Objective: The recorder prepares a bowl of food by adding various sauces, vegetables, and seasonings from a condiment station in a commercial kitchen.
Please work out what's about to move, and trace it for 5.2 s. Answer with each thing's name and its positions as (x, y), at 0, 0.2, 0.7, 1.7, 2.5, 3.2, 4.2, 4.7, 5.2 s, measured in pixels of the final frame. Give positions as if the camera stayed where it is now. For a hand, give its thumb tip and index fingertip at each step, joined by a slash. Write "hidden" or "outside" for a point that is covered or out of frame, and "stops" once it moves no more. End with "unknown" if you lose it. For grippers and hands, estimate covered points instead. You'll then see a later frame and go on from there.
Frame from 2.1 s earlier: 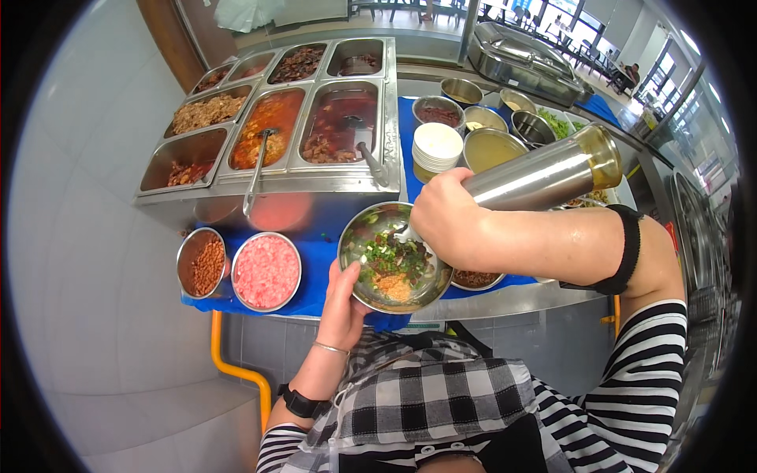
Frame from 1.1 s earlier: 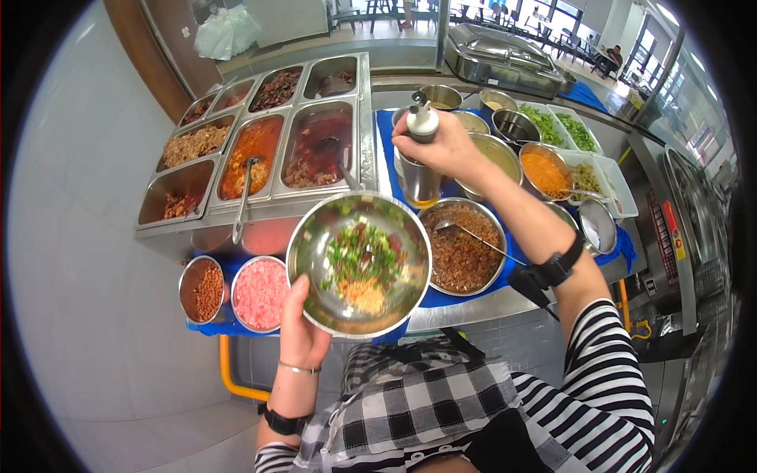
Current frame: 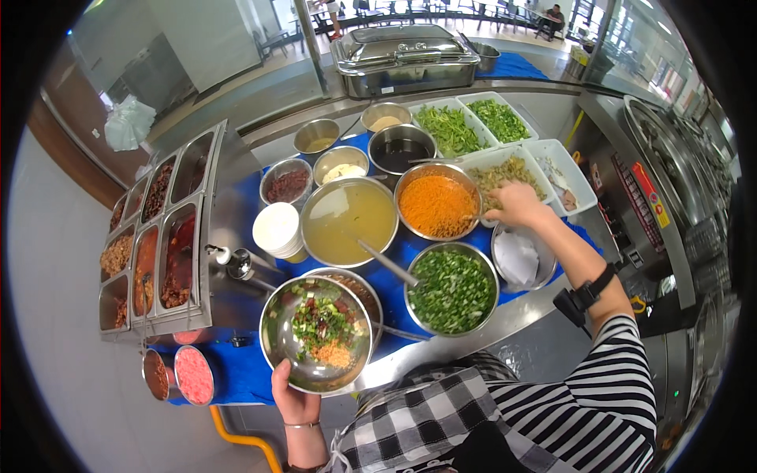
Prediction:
steel bowl of mixed seasonings: (316, 333) (356, 285) (374, 228) (387, 182) (390, 176) (390, 192) (368, 279) (402, 269) (405, 239)
small steel dark-sauce ladle: (435, 160) (435, 160) (425, 153) (445, 129) (448, 137) (439, 133) (441, 153) stops
long steel chili-oil ladle: (479, 219) (479, 219) (479, 219) (479, 219) (479, 219) (479, 219) (479, 219) (484, 199) (502, 186)
left hand: (284, 364)/(291, 340) (325, 318)/(328, 297) (345, 254)/(349, 246) (375, 195)/(366, 197) (375, 189)/(368, 189) (371, 207)/(371, 203) (348, 317)/(348, 300) (383, 301)/(373, 285) (382, 267)/(380, 252)
right hand: (491, 209)/(492, 185) (485, 180)/(488, 158) (437, 144)/(434, 145) (491, 117)/(479, 119) (494, 127)/(477, 131) (476, 127)/(465, 129) (500, 209)/(485, 182) (490, 191)/(481, 197) (525, 177)/(512, 179)

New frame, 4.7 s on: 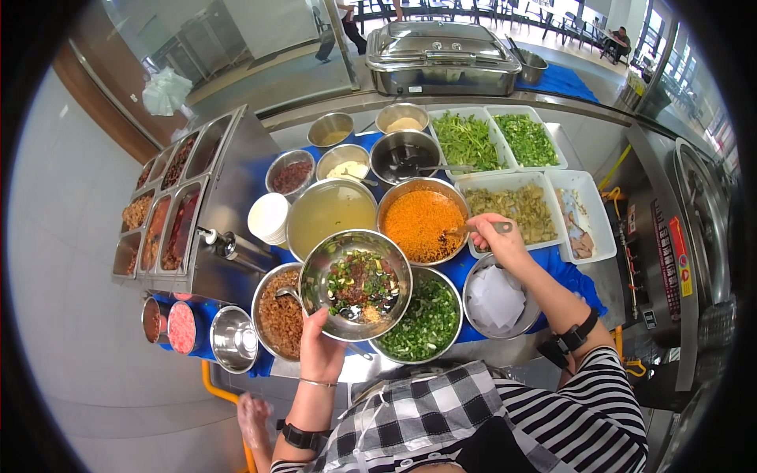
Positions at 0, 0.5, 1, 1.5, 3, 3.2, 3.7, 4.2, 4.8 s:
steel bowl of mixed seasonings: (355, 285) (358, 258) (350, 262) (345, 261) (364, 233) (372, 226) (375, 229) (360, 232) (357, 235)
long steel chili-oil ladle: (466, 229) (485, 221) (459, 244) (469, 237) (487, 182) (455, 220) (452, 217) (491, 196) (462, 247)
left hand: (323, 312)/(325, 293) (323, 282)/(333, 264) (316, 286)/(324, 268) (312, 284)/(324, 268) (341, 249)/(333, 240) (348, 244)/(345, 234) (350, 246)/(345, 235) (336, 251)/(331, 238) (331, 255)/(327, 242)
right hand: (480, 220)/(470, 224) (520, 214)/(507, 213) (469, 268)/(465, 260) (484, 226)/(475, 234) (549, 167)/(529, 170) (511, 222)/(490, 223) (517, 196)/(498, 200) (544, 191)/(527, 192) (483, 282)/(477, 277)

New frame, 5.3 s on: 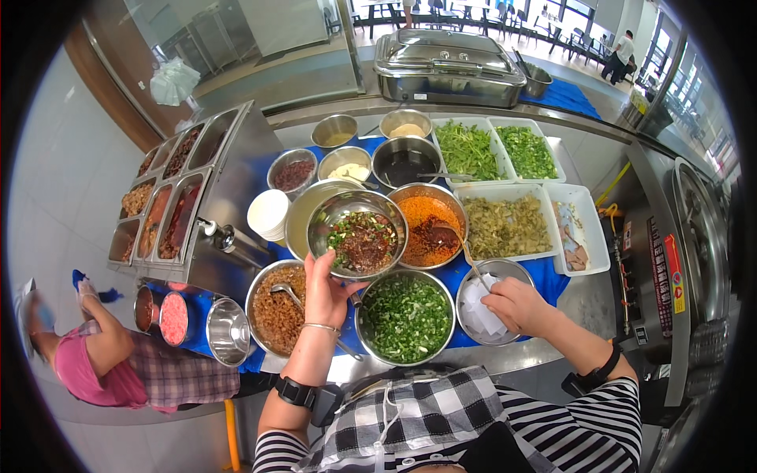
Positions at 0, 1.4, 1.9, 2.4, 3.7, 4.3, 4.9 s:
steel bowl of mixed seasonings: (357, 235) (379, 224) (354, 239) (348, 309) (659, 315) (676, 253) (660, 178)
long steel chili-oil ladle: (467, 258) (448, 232) (494, 185) (452, 243) hidden hidden hidden
left hand: (332, 252)/(329, 241) (355, 240)/(352, 231) (339, 248)/(335, 237) (321, 317)/(316, 288) (632, 313)/(629, 303) (657, 256)/(650, 246) (643, 177)/(637, 175)
right hand: (492, 311)/(487, 303) (488, 257)/(475, 254) (557, 213)/(543, 202) (455, 257)/(453, 251) (562, 425)/(561, 424) (612, 378)/(610, 376) (631, 299)/(626, 306)

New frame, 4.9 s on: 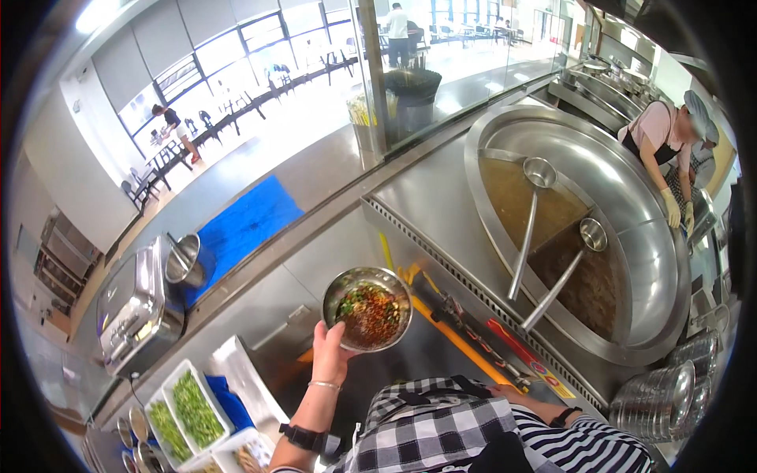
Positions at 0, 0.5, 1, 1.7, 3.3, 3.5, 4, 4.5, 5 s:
steel bowl of mixed seasonings: (367, 310) (412, 203) (431, 189) stops
pair of long wooden chopsticks: hidden hidden hidden hidden hidden hidden (417, 155) (518, 223) (476, 198)
left hand: (341, 323)/(337, 315) (391, 211)/(393, 216) (352, 141)/(354, 148) (399, 67)/(399, 67) unknown
right hand: (485, 390)/(486, 394) (465, 380)/(463, 379) (468, 349)/(469, 356) (450, 323)/(449, 333) (407, 283)/(408, 288) (407, 214)/(424, 196) (425, 211)/(423, 205) (497, 207)/(488, 194) (468, 224)/(455, 233)

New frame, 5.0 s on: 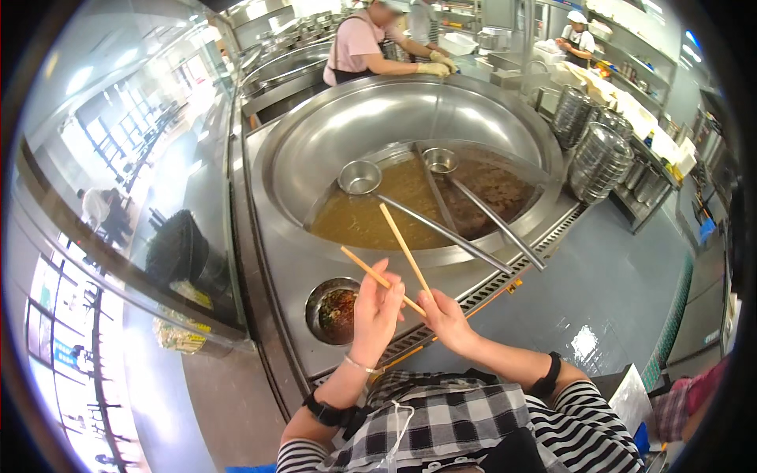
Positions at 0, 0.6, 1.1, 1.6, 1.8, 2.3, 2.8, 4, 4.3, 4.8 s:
steel bowl of mixed seasonings: (336, 311) (336, 311) (336, 311) (350, 317) (399, 330) (561, 326) (622, 299) (672, 274) (682, 270) (689, 245)
pair of long wooden chopsticks: (396, 270) (453, 277) (481, 285) (552, 334) (548, 378) (637, 360) (657, 316) (698, 297) (702, 289) (709, 260)
left hand: (397, 288)/(394, 273) (423, 330)/(428, 322) (316, 342)/(298, 332) (330, 345)/(324, 326) (366, 355)/(365, 327) (527, 332)/(529, 307) (599, 296)/(598, 281) (661, 263)/(659, 260) (672, 259)/(670, 258) (681, 237)/(679, 237)
right hand: (423, 292)/(418, 308) (464, 276)/(439, 272) (472, 304)/(470, 308) (522, 355)/(517, 353) (527, 384)/(520, 386) (625, 355)/(624, 353) (646, 301)/(644, 304) (692, 281)/(689, 286) (698, 273)/(695, 277) (706, 250)/(703, 254)

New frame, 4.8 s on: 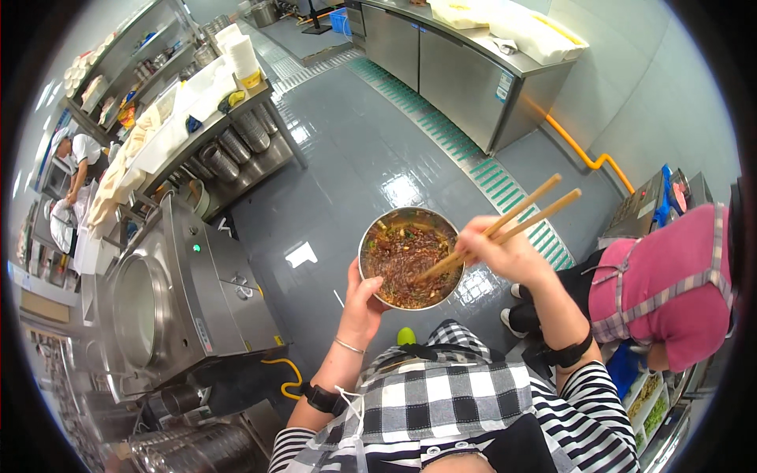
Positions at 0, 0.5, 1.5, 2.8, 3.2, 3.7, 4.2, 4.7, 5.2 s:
steel bowl of mixed seasonings: (410, 258) (413, 171) (388, 57) (496, 83) (525, 125) (559, 202) (591, 276) (610, 336) (611, 383)
pair of long wooden chopsticks: (497, 234) (462, 120) (431, 27) (523, 90) (556, 150) (582, 261) (598, 318) (588, 395) (588, 413)
left hand: (382, 279)/(371, 251) (382, 184)/(373, 170) (368, 59)/(366, 60) (482, 74)/(495, 81) (517, 110)/(531, 124) (555, 178)/(565, 195) (593, 249)/(598, 267) (609, 311)/(612, 322) (611, 358)/(610, 362)
right hand: (467, 230)/(464, 243) (437, 119)/(438, 128) (408, 31)/(411, 35) (515, 82)/(510, 86) (554, 135)/(545, 139) (585, 231)/(576, 233) (613, 300)/(600, 299) (603, 383)/(597, 381) (600, 411)/(599, 414)

